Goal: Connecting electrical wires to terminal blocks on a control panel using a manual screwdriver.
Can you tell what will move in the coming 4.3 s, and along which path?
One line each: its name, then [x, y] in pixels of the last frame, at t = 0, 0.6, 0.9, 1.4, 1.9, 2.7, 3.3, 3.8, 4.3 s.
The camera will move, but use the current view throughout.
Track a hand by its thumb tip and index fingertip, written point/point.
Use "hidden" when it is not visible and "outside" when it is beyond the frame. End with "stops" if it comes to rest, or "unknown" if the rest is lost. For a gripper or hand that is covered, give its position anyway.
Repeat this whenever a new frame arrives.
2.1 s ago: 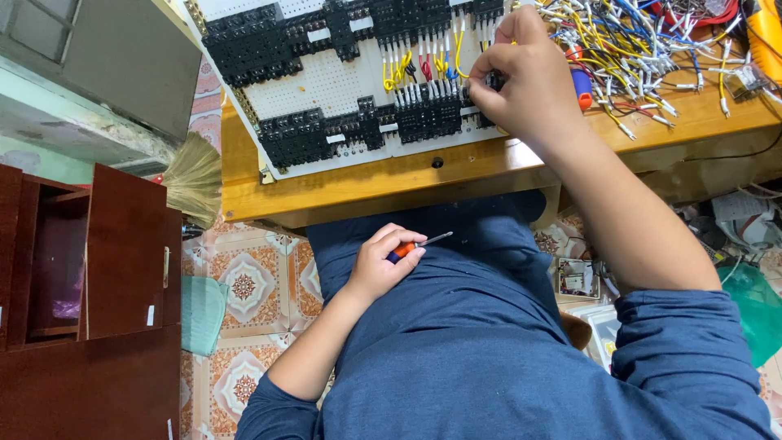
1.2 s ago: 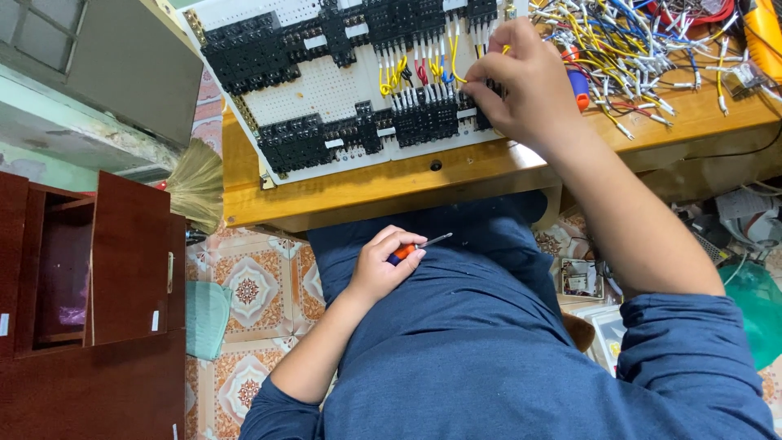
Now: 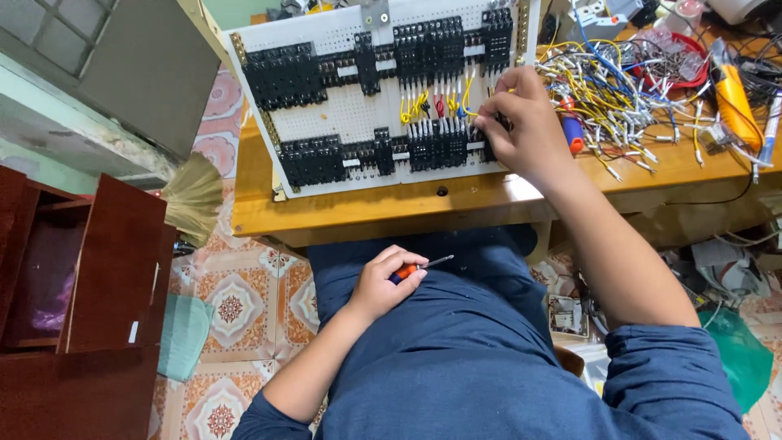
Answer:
orange and blue screwdriver: [409, 269] [409, 271] [409, 270] [408, 270] [408, 270] [409, 271] [399, 210] [449, 159] [458, 158]
left hand: [423, 273]/[425, 263] [422, 274]/[424, 264] [422, 275]/[424, 265] [422, 275]/[424, 265] [423, 275]/[425, 265] [422, 274]/[424, 266] [395, 228]/[384, 198] [455, 187]/[448, 170] [452, 186]/[454, 174]

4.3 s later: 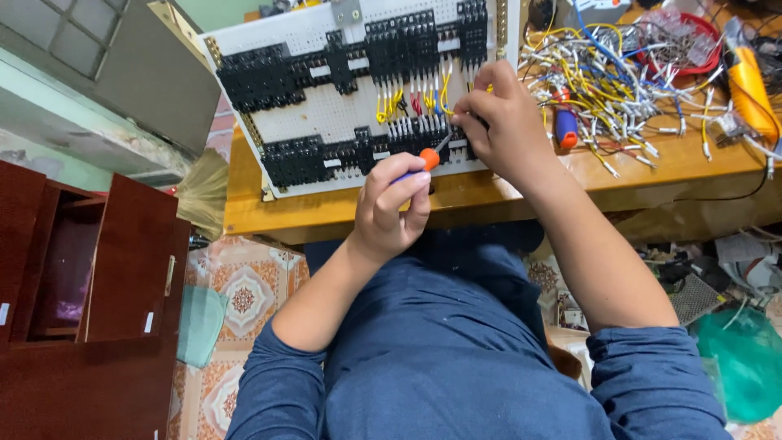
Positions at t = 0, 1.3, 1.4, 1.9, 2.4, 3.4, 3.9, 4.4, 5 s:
orange and blue screwdriver: [428, 160] [461, 156] [457, 158] [453, 165] [453, 171] [447, 155] [453, 164] [453, 157] [450, 175]
left hand: [424, 189]/[421, 177] [472, 172]/[483, 163] [466, 202]/[480, 153] [472, 210]/[460, 163] [462, 208]/[448, 180] [474, 193]/[422, 179] [473, 221]/[462, 193] [477, 207]/[469, 170] [471, 218]/[484, 197]

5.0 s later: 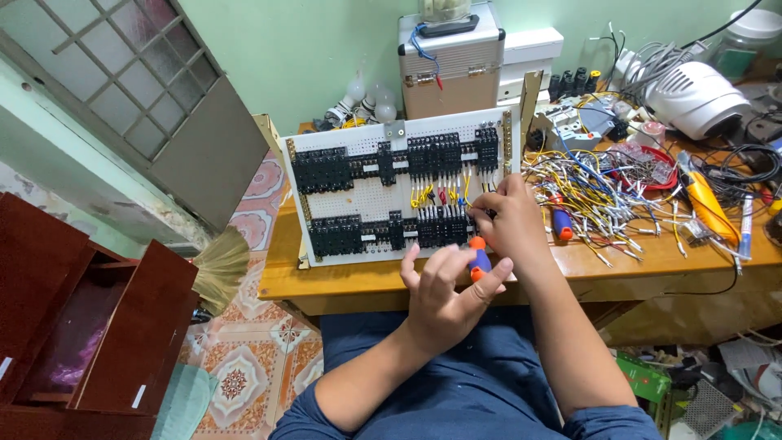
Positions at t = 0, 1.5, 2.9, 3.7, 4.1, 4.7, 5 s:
left hand: [495, 284]/[507, 265] [487, 296]/[508, 288] [491, 294]/[509, 288] [480, 292]/[513, 289] [481, 286]/[508, 283] [492, 287]/[502, 266] [482, 288]/[511, 279]

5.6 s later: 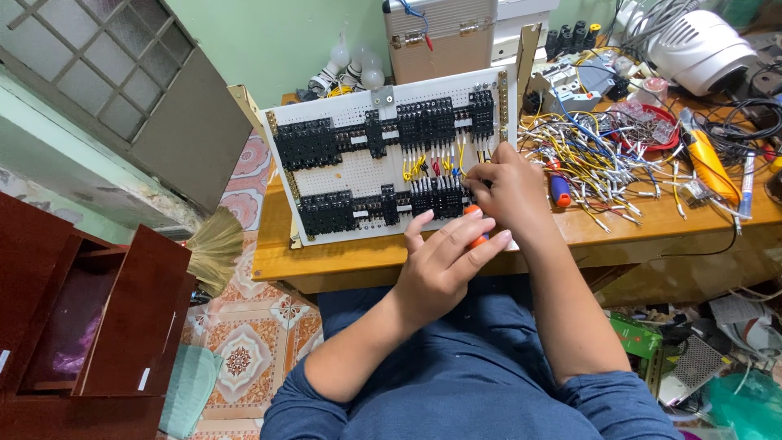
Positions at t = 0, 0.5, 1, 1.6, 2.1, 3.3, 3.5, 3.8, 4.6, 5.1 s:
orange and blue screwdriver: [472, 211] [467, 223] [407, 373] [419, 343] [424, 357] [359, 315] [365, 323] [359, 317] stops
left hand: [480, 246]/[512, 239] [468, 247]/[493, 241] [435, 376]/[438, 360] [428, 427]/[424, 428] [409, 434]/outside [346, 308]/[340, 285] [355, 308]/[354, 292] [344, 299]/[340, 285] [349, 295]/[346, 280] [350, 295]/[347, 280]
right hand: [472, 185]/[473, 183] [472, 188]/[471, 184] [466, 184]/[469, 179] [600, 146]/[601, 146] [559, 139]/[557, 120] [587, 114]/[588, 86] [587, 110]/[587, 89] [599, 106]/[597, 94] [571, 127]/[574, 137] [583, 114]/[589, 120]

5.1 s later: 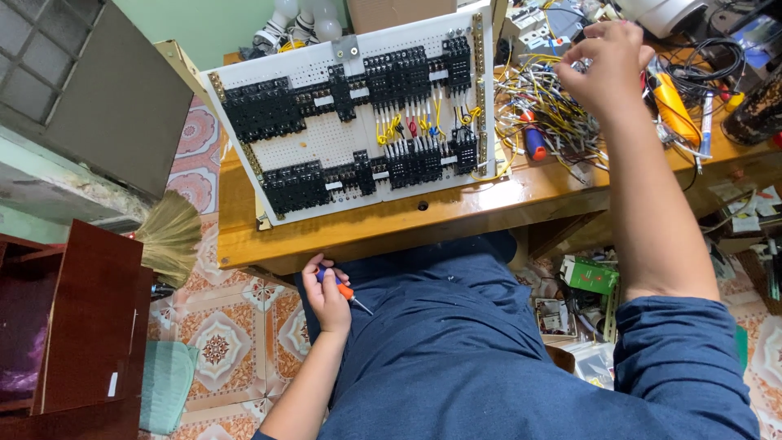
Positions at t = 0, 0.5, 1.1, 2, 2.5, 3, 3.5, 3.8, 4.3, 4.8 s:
orange and blue screwdriver: [343, 290] [345, 291] [344, 291] [346, 291] [345, 290] [347, 290] [350, 287] [356, 241] [459, 84] [465, 75]
short dark jumper wire: hidden hidden [550, 86] [531, 165] hidden hidden hidden hidden hidden hidden
red wire with white ferrules: hidden hidden hidden hidden hidden [540, 77] [505, 131] [472, 148] [462, 140] [461, 148]
left hand: [328, 272]/[323, 257] [329, 270]/[324, 256] [328, 270]/[325, 255] [331, 269]/[323, 255] [332, 269]/[325, 256] [332, 270]/[325, 257] [344, 274]/[341, 251] [347, 240]/[324, 219] [458, 91]/[465, 55] [466, 89]/[493, 70]
right hand: [557, 63]/[562, 69] [534, 121]/[543, 131] [548, 65]/[557, 71] [538, 136]/[534, 131] [546, 64]/[557, 39] [543, 59]/[545, 59] [511, 93]/[508, 95] [455, 105]/[458, 103] stops

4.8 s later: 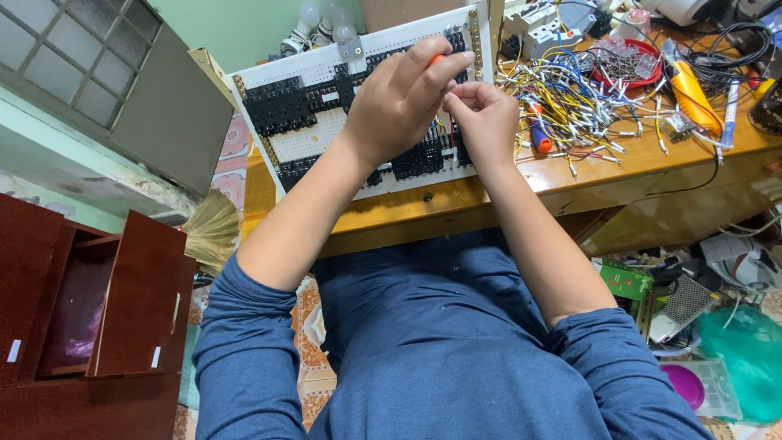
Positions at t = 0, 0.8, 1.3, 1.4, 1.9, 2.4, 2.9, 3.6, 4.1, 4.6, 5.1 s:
left hand: [444, 78]/[463, 57] [452, 81]/[474, 38] [450, 80]/[474, 34] [462, 75]/[472, 31] [471, 70]/[477, 8] [472, 68]/[473, 3] [468, 63]/[464, 6] [479, 62]/[449, 5] [453, 67]/[490, 36] [462, 75]/[474, 26] [455, 78]/[468, 25]
right hand: [445, 96]/[445, 93] [447, 103]/[444, 102] [453, 107]/[450, 115] [449, 92]/[458, 120] [455, 82]/[460, 117] [449, 98]/[450, 111] [447, 98]/[447, 108] [443, 100]/[452, 113] [451, 103]/[459, 119] [449, 101]/[454, 113] [447, 98]/[453, 109]

